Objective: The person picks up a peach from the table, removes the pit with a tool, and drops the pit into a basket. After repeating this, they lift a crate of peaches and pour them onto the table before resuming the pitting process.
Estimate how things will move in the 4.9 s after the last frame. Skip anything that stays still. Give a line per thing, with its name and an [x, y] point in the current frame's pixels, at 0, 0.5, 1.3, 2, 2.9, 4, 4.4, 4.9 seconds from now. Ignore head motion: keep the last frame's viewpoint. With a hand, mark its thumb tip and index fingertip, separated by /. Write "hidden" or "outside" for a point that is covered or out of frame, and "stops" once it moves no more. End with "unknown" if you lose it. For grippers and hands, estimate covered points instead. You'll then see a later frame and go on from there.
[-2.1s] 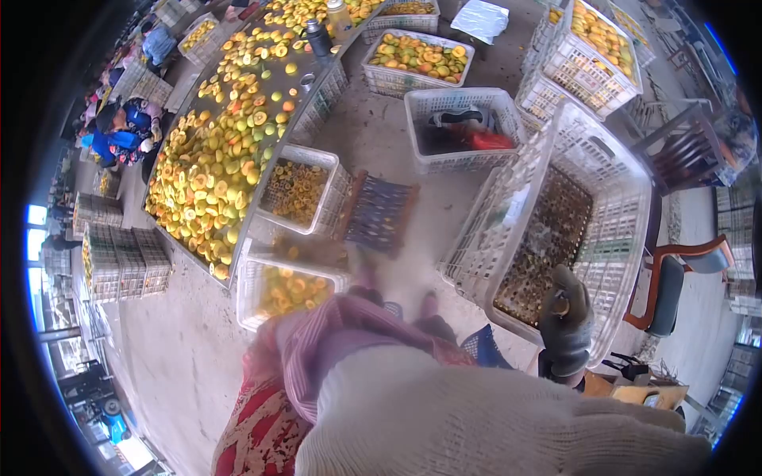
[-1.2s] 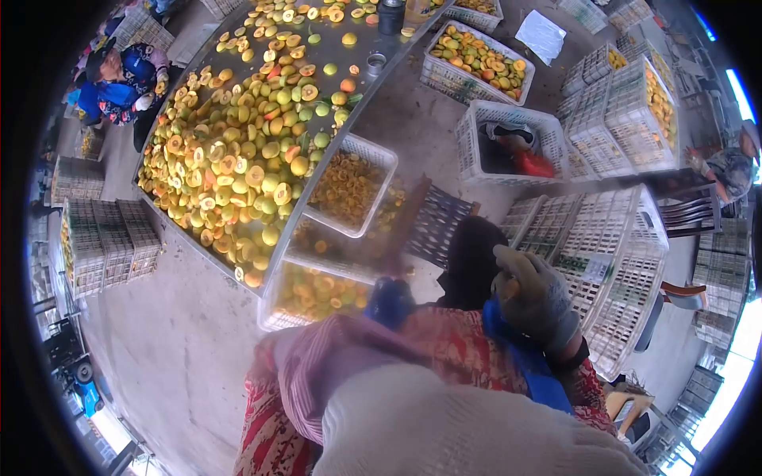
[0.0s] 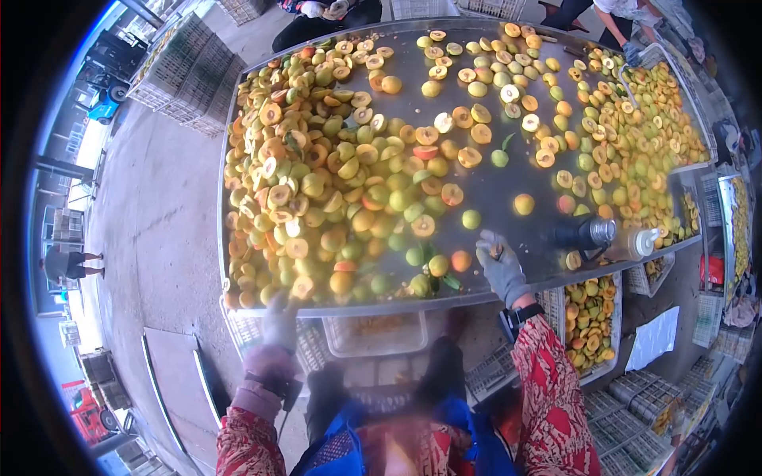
metal pitting tool: [494, 250] [530, 151] [558, 161] [372, 86] [330, 169] [391, 344] [386, 366] [383, 350]
orange-yellow peach half: hidden hidden hidden hidden hidden [349, 307] [369, 371] [383, 371]
left hand: [293, 300]/[287, 294] [288, 189]/[275, 172] [283, 190]/[271, 175] [289, 187]/[270, 183] [300, 198]/[285, 183] [358, 320]/[343, 294] [382, 382]/[369, 357] [384, 376]/[382, 352]
right hand: [476, 255]/[479, 240] [521, 145]/[529, 137] [561, 147]/[561, 149] [368, 90]/[363, 89] [327, 177]/[328, 171] [383, 352]/[384, 337] [380, 374]/[374, 363] [395, 375]/[392, 367]

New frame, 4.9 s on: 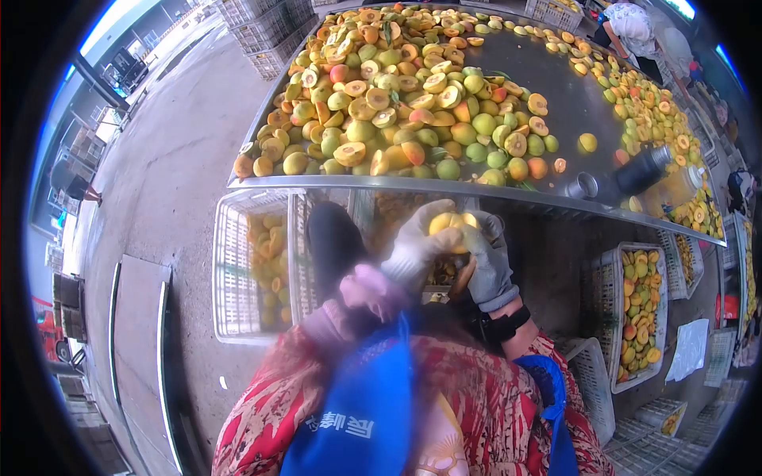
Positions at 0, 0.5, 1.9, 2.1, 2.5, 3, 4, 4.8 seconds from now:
metal pitting tool: [447, 210] [449, 179] [375, 211] [376, 213] [378, 219] [383, 222] [385, 227] [398, 228]
orange-yellow peach half: [449, 228] [357, 208] [371, 205] [372, 206] [374, 210] [379, 210] [380, 213] [388, 224]
left hand: [453, 229]/[449, 205] [337, 194]/[368, 196] [351, 186]/[371, 191] [360, 191]/[368, 191] [366, 189]/[368, 190] [361, 192]/[377, 198] [373, 191]/[383, 194] [384, 204]/[394, 210]
right hand: [471, 230]/[465, 221] [445, 143]/[444, 145] [372, 227]/[381, 222] [371, 229]/[382, 221] [374, 220]/[380, 217] [376, 233]/[378, 229] [380, 240]/[380, 244] [387, 255]/[392, 256]

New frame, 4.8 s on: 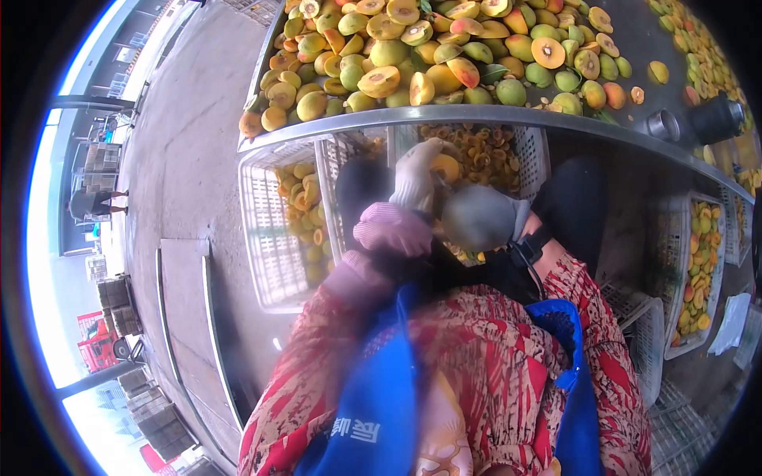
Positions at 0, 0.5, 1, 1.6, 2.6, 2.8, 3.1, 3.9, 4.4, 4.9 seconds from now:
metal pitting tool: [454, 170] [463, 169] [479, 135] [462, 165] [439, 179] [439, 182] [447, 174] [464, 156] [468, 161] [449, 169]
yellow peach half: [421, 89] [421, 89] [422, 85] [431, 158] [431, 164] [431, 167] [441, 168] hidden hidden hidden
large yellow peach half: [379, 81] [379, 81] [379, 81] [379, 81] [379, 81] [379, 81] [379, 81] [385, 76] [438, 145] [436, 159]
left hand: [434, 142]/[449, 148] [282, 128]/[259, 109] [420, 100]/[419, 81] [418, 139]/[428, 132] [420, 146]/[429, 147] [426, 147]/[431, 150] [434, 140]/[449, 148] [397, 87]/[365, 67] [441, 153]/[428, 115] [424, 149]/[434, 133]
right hand: [447, 212]/[454, 214] [466, 186]/[469, 163] [465, 152]/[464, 142] [456, 183]/[459, 171] [434, 193]/[435, 196] [434, 199]/[433, 202] [444, 202]/[452, 210] [457, 168]/[459, 156] [458, 161]/[444, 152] [444, 177]/[445, 188]

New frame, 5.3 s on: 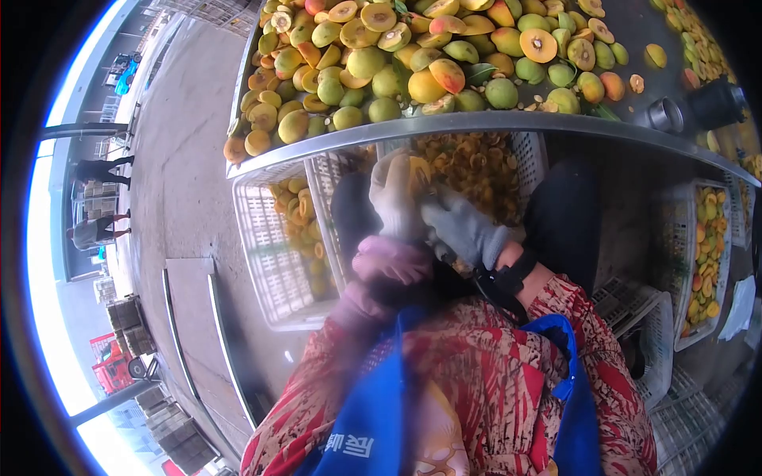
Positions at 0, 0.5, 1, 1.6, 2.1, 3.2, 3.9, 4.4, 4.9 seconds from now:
metal pitting tool: [429, 190] [426, 176] [431, 188] [441, 213] hidden [453, 186] [417, 157] [421, 188] [426, 191]
large yellow peach half: [417, 175] [417, 171] [422, 171] [428, 187] [443, 191] hidden hidden hidden hidden
yellow-green peach half: hidden hidden hidden hidden hidden hidden [385, 137] [409, 179] [415, 175]
left hand: [398, 158]/[404, 152] [391, 158]/[403, 149] [402, 156]/[406, 146] [425, 173]/[426, 165] [435, 173]/[438, 165] [273, 152]/[237, 151] [383, 129]/[378, 112] [388, 165]/[395, 154] [392, 154]/[397, 153]
right hand: [419, 192]/[415, 212] [420, 193]/[418, 200] [421, 193]/[420, 196] [429, 223]/[428, 219] [438, 232]/[452, 243] [450, 205]/[457, 177] [410, 180]/[408, 155] [420, 204]/[428, 197] [413, 214]/[414, 209]

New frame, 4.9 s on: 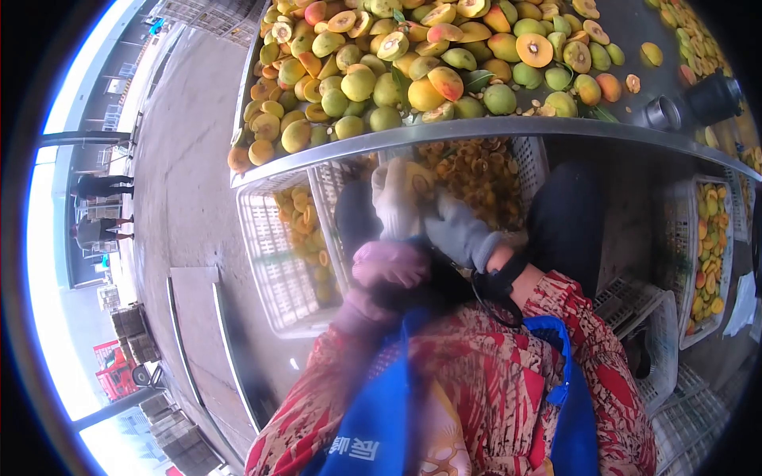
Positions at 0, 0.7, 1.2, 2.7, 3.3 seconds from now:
metal pitting tool: [427, 198] [419, 188] [436, 205] hidden [451, 211]
left hand: [394, 162]/[398, 161] [389, 156]/[395, 152] [417, 162]/[423, 161] [427, 172]/[432, 180] [266, 175]/[237, 174]
right hand: [416, 220]/[417, 216] [412, 199]/[419, 183] [428, 225]/[423, 222] [449, 216]/[449, 202] [449, 226]/[459, 204]

